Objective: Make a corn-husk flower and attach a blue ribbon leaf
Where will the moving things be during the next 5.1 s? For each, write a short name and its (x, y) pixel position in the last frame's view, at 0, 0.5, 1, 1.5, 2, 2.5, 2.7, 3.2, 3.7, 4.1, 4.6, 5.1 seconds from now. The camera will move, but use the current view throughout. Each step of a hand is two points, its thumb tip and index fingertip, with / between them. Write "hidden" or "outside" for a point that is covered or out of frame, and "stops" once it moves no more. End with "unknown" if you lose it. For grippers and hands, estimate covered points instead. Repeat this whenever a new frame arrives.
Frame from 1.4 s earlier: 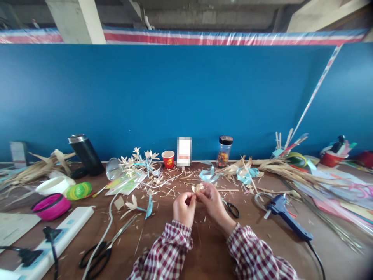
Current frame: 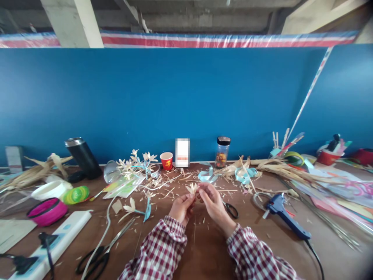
left hand: (196, 193)/(195, 196) (198, 195)/(198, 200) (199, 196)/(198, 199) (196, 194)/(195, 198) (197, 196)/(196, 201) (197, 199)/(196, 205) (196, 200)/(195, 206) (196, 200)/(195, 205) (195, 200)/(195, 206) (195, 201)/(195, 207) (196, 200)/(195, 206) (194, 197)/(194, 204)
right hand: (200, 189)/(199, 186) (200, 189)/(200, 197) (198, 191)/(200, 199) (202, 188)/(200, 189) (201, 191)/(197, 187) (200, 196)/(201, 195) (199, 200)/(200, 197) (198, 202)/(197, 193) (198, 201)/(198, 194) (198, 201)/(201, 198) (199, 198)/(198, 199) (200, 197)/(196, 199)

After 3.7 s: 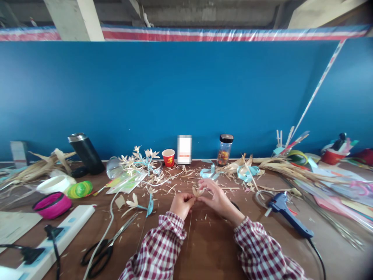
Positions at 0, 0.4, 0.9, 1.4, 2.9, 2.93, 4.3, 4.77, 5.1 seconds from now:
left hand: (197, 197)/(197, 202) (197, 198)/(197, 203) (198, 197)/(197, 202) (196, 194)/(196, 201) (196, 193)/(196, 193) stops

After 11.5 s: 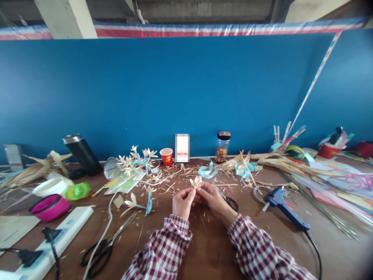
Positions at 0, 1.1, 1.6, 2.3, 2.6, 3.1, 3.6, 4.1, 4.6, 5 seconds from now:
small corn-husk flower: (196, 183) (196, 182) (198, 182) (195, 182) (194, 182) (190, 182) (189, 182) (191, 180) (185, 180) (199, 185)
left hand: (196, 188)/(196, 189) (196, 188)/(196, 189) (197, 190)/(196, 190) (198, 189)/(195, 190) (198, 189)/(196, 188) (195, 188)/(193, 188) (194, 187)/(193, 189) (193, 187)/(191, 184) (192, 186)/(190, 186) (201, 195)/(201, 198)

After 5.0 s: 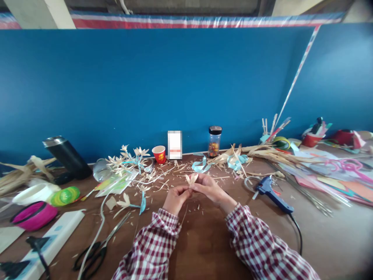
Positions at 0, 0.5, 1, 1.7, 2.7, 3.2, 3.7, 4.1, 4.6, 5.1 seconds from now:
small corn-husk flower: (191, 180) (193, 180) (192, 183) (191, 185) (190, 185) (194, 190) (196, 193) stops
small black-handled scissors: (218, 193) (218, 193) (218, 193) (218, 194) (238, 201) (213, 196) stops
left hand: (194, 189)/(194, 192) (193, 187)/(191, 182) (187, 184)/(186, 182) (185, 182)/(182, 180) (184, 182)/(181, 181) (188, 183)/(187, 182) stops
right hand: (192, 185)/(190, 181) (197, 178)/(199, 177) (193, 181)/(195, 181) (220, 187)/(220, 188) (247, 199)/(238, 199) (222, 200)/(219, 199) stops

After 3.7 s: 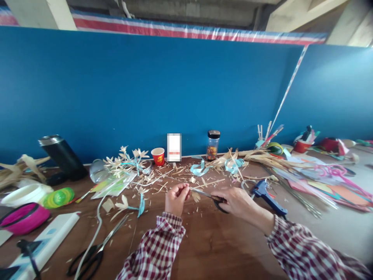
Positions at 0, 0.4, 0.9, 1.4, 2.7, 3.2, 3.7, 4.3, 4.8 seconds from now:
small corn-husk flower: (195, 195) (195, 196) (195, 196) (196, 197) (197, 197) (196, 192) (202, 185) (201, 184) (205, 185)
small black-handled scissors: (213, 198) (213, 198) (213, 198) (213, 200) (214, 199) (218, 193) (211, 190) stops
left hand: (190, 186)/(189, 185) (190, 187)/(189, 186) (190, 186)/(188, 185) (190, 186)/(188, 185) (192, 187)/(189, 186) (190, 186)/(189, 186) (199, 201)/(206, 196) (200, 200)/(207, 190) (204, 200)/(208, 194)
right hand: (222, 203)/(215, 201) (222, 203)/(216, 203) (222, 203)/(217, 202) (222, 204)/(217, 202) (223, 204)/(214, 199) (217, 201)/(217, 197) (206, 195)/(206, 187) (206, 195)/(205, 183) (205, 198)/(207, 179)

